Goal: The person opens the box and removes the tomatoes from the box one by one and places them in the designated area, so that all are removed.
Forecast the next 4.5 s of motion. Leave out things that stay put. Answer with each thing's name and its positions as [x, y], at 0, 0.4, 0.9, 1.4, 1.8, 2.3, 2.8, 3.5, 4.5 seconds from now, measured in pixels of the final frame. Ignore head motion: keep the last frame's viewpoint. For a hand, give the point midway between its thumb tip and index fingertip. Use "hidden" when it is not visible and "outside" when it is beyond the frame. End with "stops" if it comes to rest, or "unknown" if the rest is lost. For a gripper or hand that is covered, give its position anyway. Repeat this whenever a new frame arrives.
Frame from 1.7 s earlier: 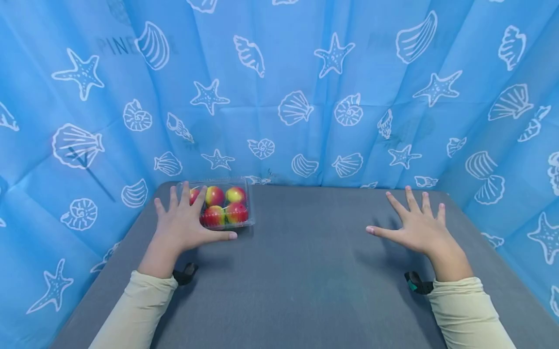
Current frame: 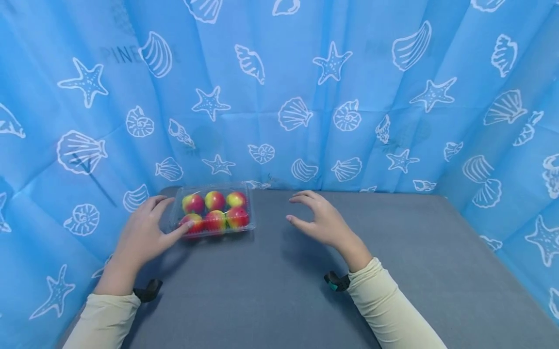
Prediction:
clear plastic clamshell box: [215, 211] [215, 211] [215, 211] [218, 211] [229, 213] [251, 219] [276, 226] [296, 230] [296, 231]
red and yellow tomato: [238, 218] [238, 218] [236, 218] [240, 218] [251, 222] [275, 229] [301, 237] [322, 242] [322, 243]
left hand: [188, 213] [193, 219] [198, 223] [202, 224] [213, 229] [235, 236] [259, 242] [282, 246] [281, 247]
right hand: [293, 211] [254, 217] [240, 218] [243, 220] [255, 224] [280, 232] [307, 242] [329, 248] [330, 248]

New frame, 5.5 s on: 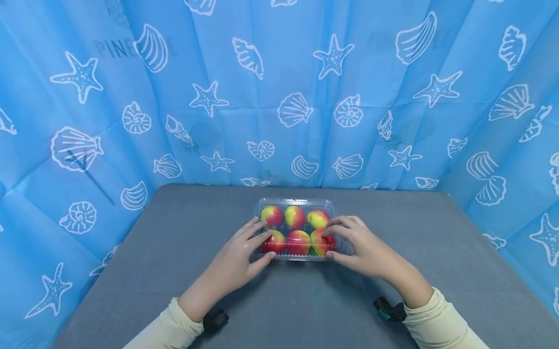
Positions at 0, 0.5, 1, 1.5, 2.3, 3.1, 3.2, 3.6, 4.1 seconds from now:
left hand: [280, 245] [271, 234] [253, 218] [255, 229] [258, 233] stops
right hand: [330, 247] [337, 231] [349, 213] [345, 221] stops

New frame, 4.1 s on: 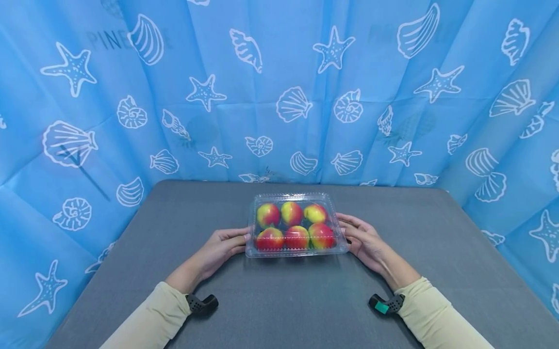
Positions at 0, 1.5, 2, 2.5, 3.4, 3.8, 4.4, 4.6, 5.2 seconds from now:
right hand: [344, 221] [340, 230] stops

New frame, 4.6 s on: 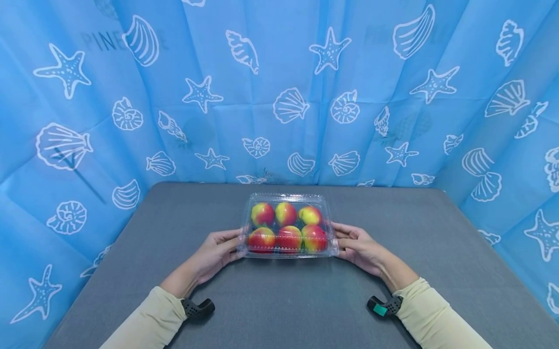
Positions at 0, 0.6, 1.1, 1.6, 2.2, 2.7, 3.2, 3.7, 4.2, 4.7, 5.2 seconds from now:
clear plastic clamshell box: [287, 227] [289, 226] [288, 227] [287, 227] [287, 227] [292, 224] [291, 226] [293, 233] [294, 237] stops
red and yellow tomato: [314, 238] [315, 236] [314, 239] [313, 240] [313, 240] [318, 236] [318, 240] [321, 249] [322, 257] stops
left hand: [252, 234] [254, 235] [252, 234] [252, 234] [252, 235] [258, 235] [255, 240] [253, 244] [253, 247] stops

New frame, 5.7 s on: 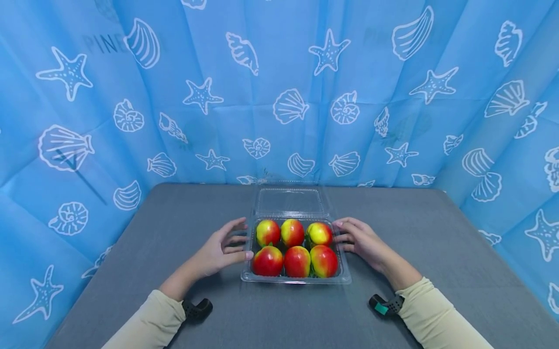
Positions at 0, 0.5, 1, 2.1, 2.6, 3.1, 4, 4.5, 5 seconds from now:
left hand: [253, 236] [265, 240] [269, 246] unknown
right hand: [340, 224] [348, 217] [347, 216] [340, 231] [336, 235] [333, 244] [331, 258] stops

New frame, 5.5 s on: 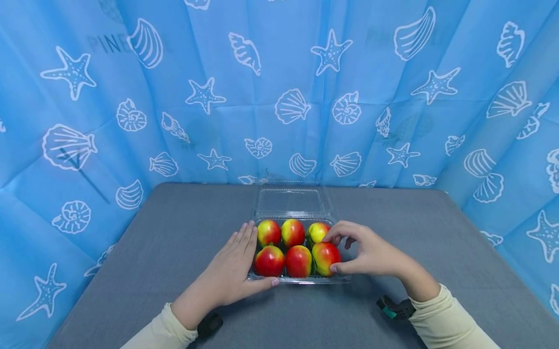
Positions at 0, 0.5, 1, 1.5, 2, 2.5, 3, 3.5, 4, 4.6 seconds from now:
red and yellow tomato: [327, 259] [330, 249] [344, 224] [363, 209] [369, 209] [370, 212] [344, 222] [344, 222] [343, 224] [342, 229]
right hand: [333, 255] [342, 243] [359, 219] [376, 202] [383, 203] [384, 209] [385, 213] [362, 219] [357, 222] [356, 224]

